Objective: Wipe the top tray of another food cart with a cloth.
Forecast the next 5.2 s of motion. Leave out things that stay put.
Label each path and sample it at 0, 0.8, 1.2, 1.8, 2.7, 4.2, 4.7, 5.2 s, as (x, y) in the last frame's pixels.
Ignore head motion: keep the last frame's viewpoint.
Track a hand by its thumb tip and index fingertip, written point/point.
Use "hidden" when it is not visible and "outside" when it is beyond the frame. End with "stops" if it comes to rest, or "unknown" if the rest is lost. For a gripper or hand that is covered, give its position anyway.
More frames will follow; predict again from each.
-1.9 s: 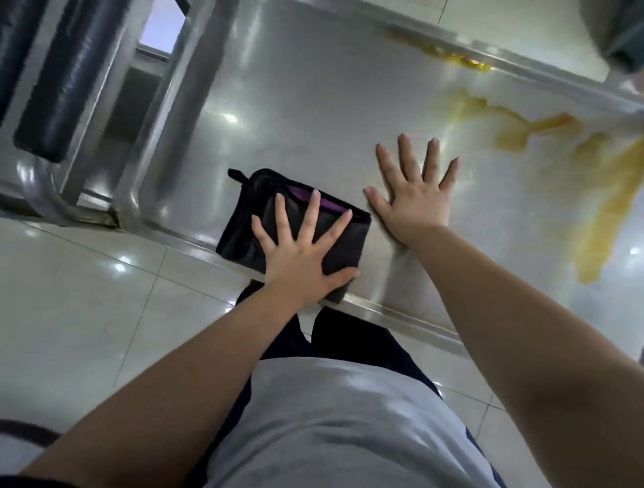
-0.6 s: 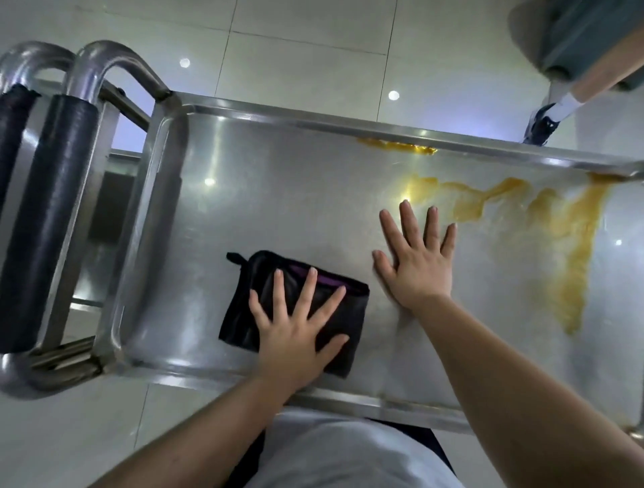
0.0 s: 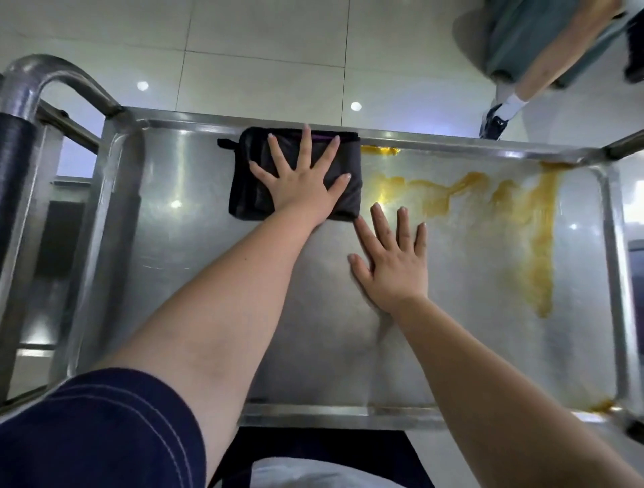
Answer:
black and purple folded cloth: (296, 175) (297, 177) (309, 326) (311, 178) (342, 177) (317, 233) (429, 262) (422, 287)
left hand: (348, 173)/(333, 137) (225, 174)/(216, 141) (229, 172)/(223, 141) (235, 173)/(232, 142) (266, 172)/(262, 145) (261, 174)/(259, 142) (264, 174)/(261, 143) (268, 176)/(264, 147)
right hand: (353, 253)/(362, 216) (265, 182)/(279, 144) (277, 344)/(281, 297) (272, 175)/(291, 139) (299, 181)/(320, 142) (266, 245)/(283, 202) (387, 260)/(414, 224) (382, 294)/(410, 254)

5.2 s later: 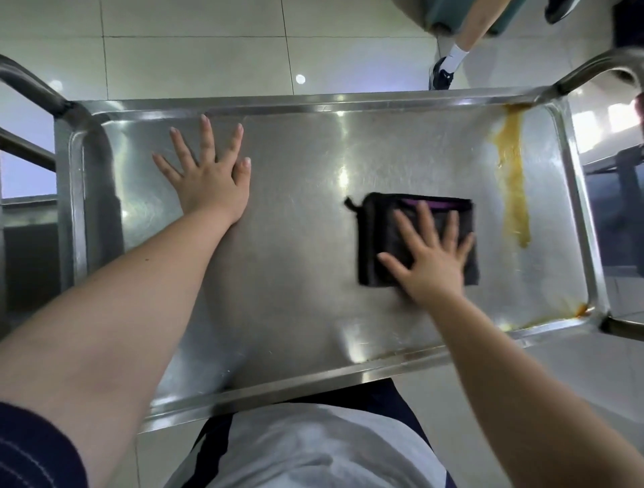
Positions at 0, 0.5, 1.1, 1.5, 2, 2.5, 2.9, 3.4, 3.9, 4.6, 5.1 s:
black and purple folded cloth: (417, 240) (436, 247) (450, 290) (337, 321) (481, 309) (359, 330) (359, 309) (377, 177) (423, 319) (433, 150) (477, 287)
left hand: (246, 159)/(234, 128) (292, 228)/(297, 196) (298, 227)/(301, 195) (297, 226)/(299, 195) (301, 230)/(301, 198) (299, 230)/(298, 196) (295, 221)/(287, 184) (295, 218)/(287, 181) (307, 215)/(298, 180) (368, 202)/(364, 170) (370, 200)/(363, 168)
right hand: (381, 254)/(399, 212) (394, 257)/(414, 216) (417, 298)/(438, 257) (292, 358)/(296, 303) (443, 319)/(465, 276) (319, 352)/(327, 304) (324, 328)/(328, 277) (341, 193)/(353, 152) (391, 337)/(394, 292) (405, 163)/(414, 122) (451, 314)/(448, 266)

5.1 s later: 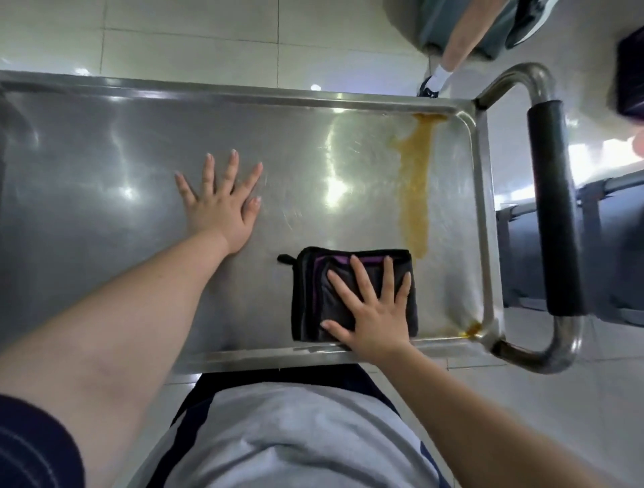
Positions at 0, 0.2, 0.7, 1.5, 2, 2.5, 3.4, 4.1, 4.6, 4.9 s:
black and purple folded cloth: (354, 295) (353, 304) (435, 304) (446, 292) (402, 177) (390, 283) (410, 135) (442, 139) (404, 275) (408, 138)
left hand: (256, 195)/(254, 163) (269, 200)/(269, 167) (320, 203)/(312, 173) (320, 201)/(315, 170) (317, 199)/(314, 168) (316, 198)/(310, 162) (315, 193)/(303, 157) (322, 189)/(308, 152) (320, 188)/(306, 152) (328, 190)/(316, 154)
right hand: (322, 318)/(332, 270) (321, 326)/(331, 277) (407, 319)/(420, 275) (417, 302)/(432, 260) (369, 183)/(381, 143) (359, 311)/(364, 267) (377, 141)/(390, 105) (415, 143)/(432, 113) (377, 293)/(383, 257) (379, 144)/(393, 108)

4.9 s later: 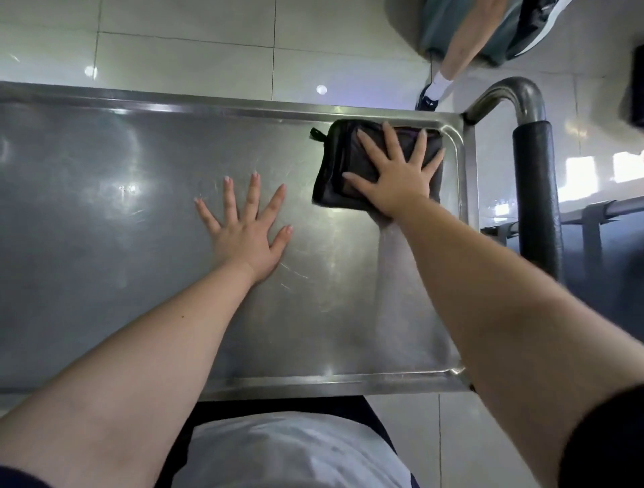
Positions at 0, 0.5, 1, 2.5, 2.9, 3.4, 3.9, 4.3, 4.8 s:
black and purple folded cloth: (378, 167) (399, 321) (407, 327) (423, 325) (342, 333) (330, 153) (293, 323) (292, 331) (296, 333)
left hand: (289, 222)/(278, 183) (288, 222)/(274, 183) (344, 231)/(337, 194) (269, 226)/(268, 190) (253, 228)/(247, 191) (249, 223)/(243, 185) (248, 224)/(244, 187) (267, 334)/(279, 304) (288, 308)/(287, 263)
right hand: (346, 173)/(364, 134) (366, 334)/(380, 289) (378, 338)/(392, 294) (397, 331)/(417, 290) (303, 361)/(311, 308) (295, 162)/(313, 123) (259, 343)/(271, 293) (321, 326)/(336, 287) (308, 312)/(317, 289)

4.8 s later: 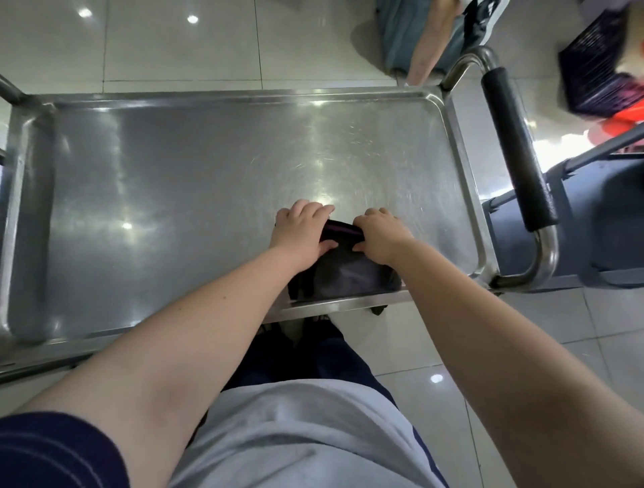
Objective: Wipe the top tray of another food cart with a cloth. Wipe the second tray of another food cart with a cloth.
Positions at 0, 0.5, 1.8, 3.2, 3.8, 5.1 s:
black and purple folded cloth: (344, 262) (344, 243) (351, 462) (355, 285) (342, 224) (379, 212)
left hand: (337, 238)/(330, 205) (337, 236)/(336, 218) (306, 476)/(322, 460) (305, 236)/(303, 219) stops
right hand: (352, 242)/(355, 226) (380, 242)/(370, 234) (381, 456)/(371, 444) (339, 288)/(342, 266) (328, 230)/(329, 212) (359, 215)/(367, 197)

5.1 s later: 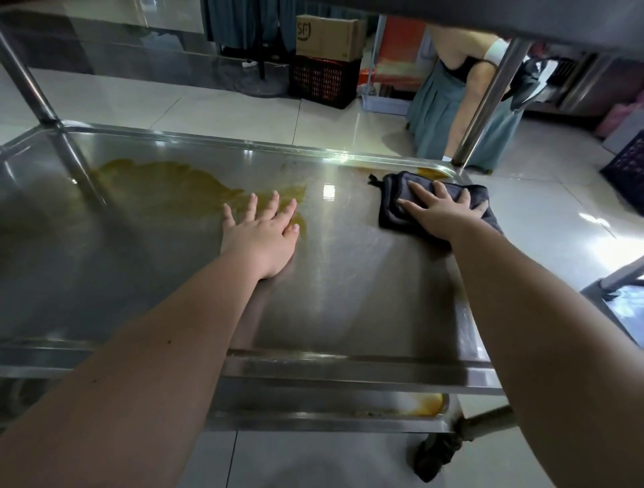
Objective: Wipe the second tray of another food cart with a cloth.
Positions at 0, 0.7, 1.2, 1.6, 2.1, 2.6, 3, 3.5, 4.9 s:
black and purple folded cloth: (437, 206) (438, 214) (402, 251) (451, 270) (396, 308) (479, 319) (372, 314) (373, 308) (329, 318)
left hand: (292, 220)/(293, 195) (295, 222)/(291, 197) (293, 224)/(290, 199) (296, 225)/(293, 200) (294, 224)/(290, 200) (295, 224)/(292, 201) (295, 224)/(292, 200) (261, 266)/(269, 237) (187, 236)/(192, 210)
right hand: (400, 203)/(414, 186) (409, 217)/(415, 196) (360, 251)/(375, 223) (419, 273)/(426, 242) (353, 310)/(364, 266) (442, 324)/(447, 280) (322, 321)/(334, 273) (318, 308)/(338, 267) (279, 323)/(286, 273)

